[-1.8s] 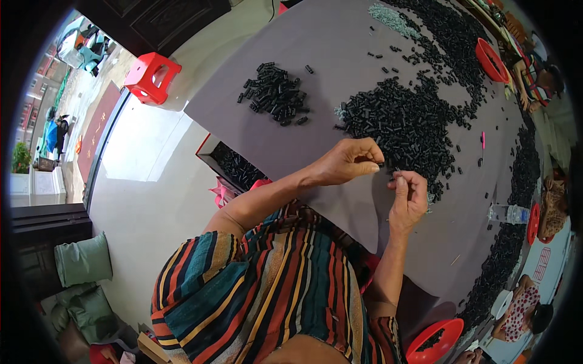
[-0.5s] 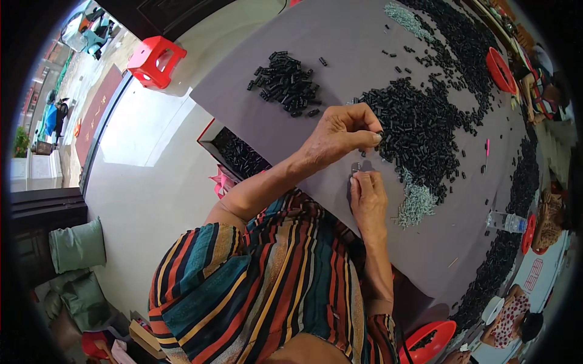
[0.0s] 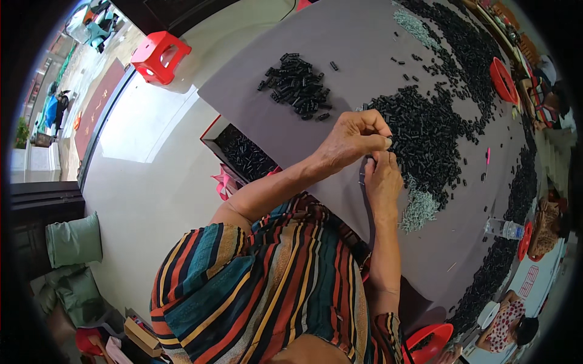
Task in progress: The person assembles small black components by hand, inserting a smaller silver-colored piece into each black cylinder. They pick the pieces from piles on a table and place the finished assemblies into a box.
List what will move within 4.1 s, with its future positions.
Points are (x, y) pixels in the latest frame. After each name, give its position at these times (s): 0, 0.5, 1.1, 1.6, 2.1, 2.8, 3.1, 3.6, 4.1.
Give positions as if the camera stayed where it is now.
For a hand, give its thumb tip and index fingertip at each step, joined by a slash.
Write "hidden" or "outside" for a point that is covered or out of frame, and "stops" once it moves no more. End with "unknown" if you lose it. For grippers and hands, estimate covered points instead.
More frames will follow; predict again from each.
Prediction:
small black cylinder: (390, 138) (399, 177) (406, 194) (403, 201) (405, 199) (386, 198) (382, 197) (383, 193) hidden
left hand: (386, 140)/(386, 136) (395, 178)/(393, 175) (401, 196)/(399, 192) (400, 202)/(397, 202) (399, 199)/(396, 197) (382, 195)/(376, 193) (377, 195)/(372, 192) (378, 192)/(373, 189) (331, 97)/(327, 92)
right hand: (371, 158)/(378, 157) (407, 182)/(412, 177) (411, 194)/(415, 191) (405, 200)/(409, 196) (406, 201)/(415, 190) (373, 190)/(388, 199) (370, 190)/(382, 201) (372, 187)/(383, 197) (383, 178)/(385, 177)

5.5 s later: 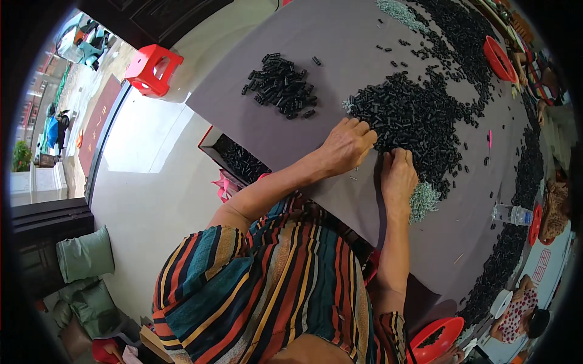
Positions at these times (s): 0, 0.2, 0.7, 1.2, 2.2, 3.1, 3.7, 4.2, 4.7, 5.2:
small black cylinder: hidden hidden (389, 158) (375, 126) (391, 175) (390, 169) (389, 171) (392, 182) (380, 135) (369, 119)
left hand: (368, 145)/(370, 140) (372, 149)/(371, 145) (386, 158)/(390, 155) (374, 129)/(373, 124) (388, 178)/(390, 172) (386, 170)/(386, 167) (386, 174)/(386, 167) (387, 184)/(388, 180) (377, 140)/(379, 138) (369, 123)/(368, 117)
right hand: (388, 153)/(395, 152) (389, 160)/(393, 157) (391, 158)/(386, 157) (361, 168)/(360, 163) (400, 171)/(402, 168) (395, 172)/(397, 169) (394, 176)/(399, 174) (399, 183)/(402, 180) (402, 175)/(401, 169) (364, 146)/(365, 142)

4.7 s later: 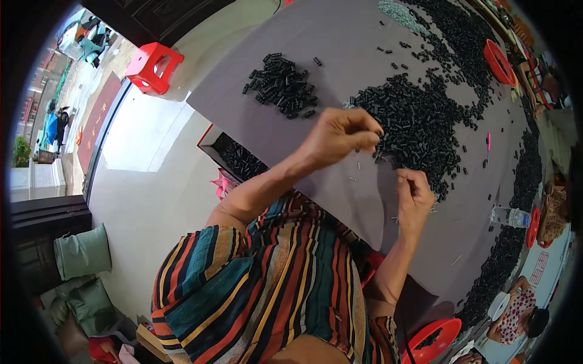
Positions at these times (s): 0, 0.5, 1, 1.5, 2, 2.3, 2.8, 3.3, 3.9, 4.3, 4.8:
small black cylinder: (380, 136) (369, 119) (371, 123) (384, 153) (394, 182) (395, 184) (392, 188) (392, 190) (388, 179) (383, 186) (374, 188)
left hand: (377, 140)/(379, 139) (369, 123)/(369, 117) (371, 126)/(369, 121) (381, 152)/(380, 149) (389, 183)/(388, 180) (390, 187)/(389, 182) (388, 190)/(385, 188) (387, 192)/(386, 191) (382, 179)/(380, 180) (376, 180)/(374, 180) (372, 180)/(367, 182)
right hand: (401, 176)/(400, 170) (363, 147)/(365, 143) (364, 151)/(368, 149) (392, 160)/(388, 157) (404, 180)/(406, 172) (400, 183)/(404, 178) (398, 188)/(400, 185) (398, 192)/(399, 188) (390, 188)/(398, 173) (367, 179)/(386, 182) (362, 176)/(375, 185)

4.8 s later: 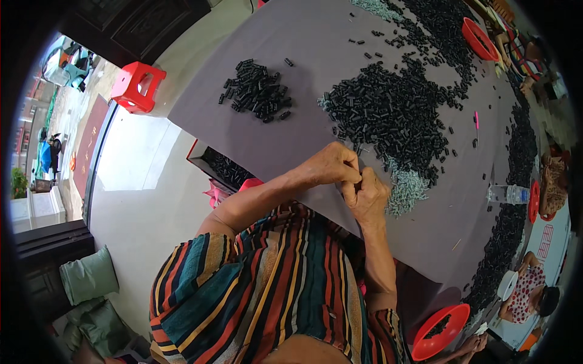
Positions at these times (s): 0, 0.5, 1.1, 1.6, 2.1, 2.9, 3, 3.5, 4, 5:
small black cylinder: (359, 182) hidden hidden (295, 99) stops
left hand: (356, 175)/(352, 176) (338, 134)/(333, 132) (294, 96)/(289, 91) (335, 130)/(340, 126) (352, 152)/(358, 150) (341, 144)/(347, 141) (348, 147)/(352, 143) (341, 139)/(346, 134) (340, 136)/(348, 131) (345, 141)/(348, 138)
right hand: (346, 171)/(361, 179) (382, 171)/(388, 170) (380, 168)/(382, 163) (337, 184)/(336, 178) (323, 202)/(320, 195) (331, 198)/(330, 192) stops

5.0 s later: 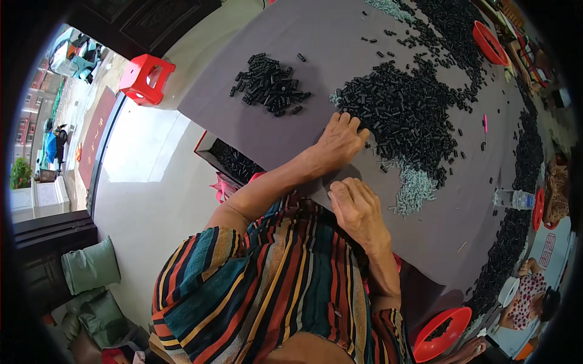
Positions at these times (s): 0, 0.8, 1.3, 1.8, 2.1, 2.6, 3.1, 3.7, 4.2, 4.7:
small black cylinder: hidden (385, 161) (383, 168) (385, 164) (384, 165) (383, 166) (371, 135) (371, 135) (388, 173) (389, 174)
small black cap: hidden hidden hidden hidden hidden hidden hidden (391, 164) (407, 169) (394, 173)
left hand: (356, 138)/(358, 135) (379, 159)/(384, 161) (378, 174)/(381, 171) (382, 162)/(384, 157) (381, 169)/(383, 162) (379, 168)/(379, 165) (367, 137)/(366, 133) (368, 140)/(367, 136) (381, 177)/(382, 172) (380, 176)/(381, 172)
right hand: (340, 191)/(339, 187) (398, 170)/(401, 166) (389, 171)/(393, 166) (397, 169)/(399, 165) (399, 167)/(401, 164) (397, 170)/(394, 162) (392, 169)/(392, 164) (388, 166)/(389, 158) (411, 169)/(411, 162) (395, 173)/(398, 166)

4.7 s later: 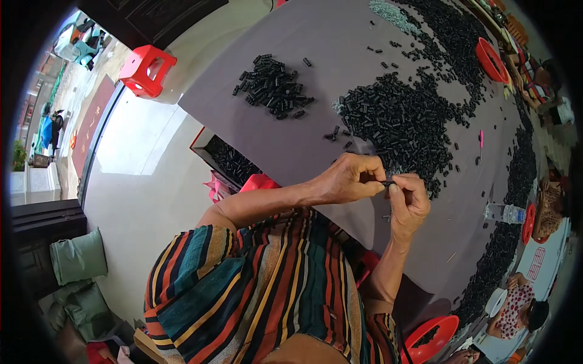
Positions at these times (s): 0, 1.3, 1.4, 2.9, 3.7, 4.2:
small black cylinder: (386, 184) (384, 183) (385, 184) hidden (313, 100) hidden
left hand: (377, 185)/(378, 181) (379, 181)/(378, 182) (378, 182)/(377, 183) (350, 132)/(346, 132) (305, 87)/(301, 80) (345, 133)/(348, 130)
right hand: (392, 183)/(395, 176) (370, 190)/(387, 175) (369, 190)/(386, 175) (383, 175)/(391, 175) (373, 161)/(376, 157) (398, 168)/(400, 166)

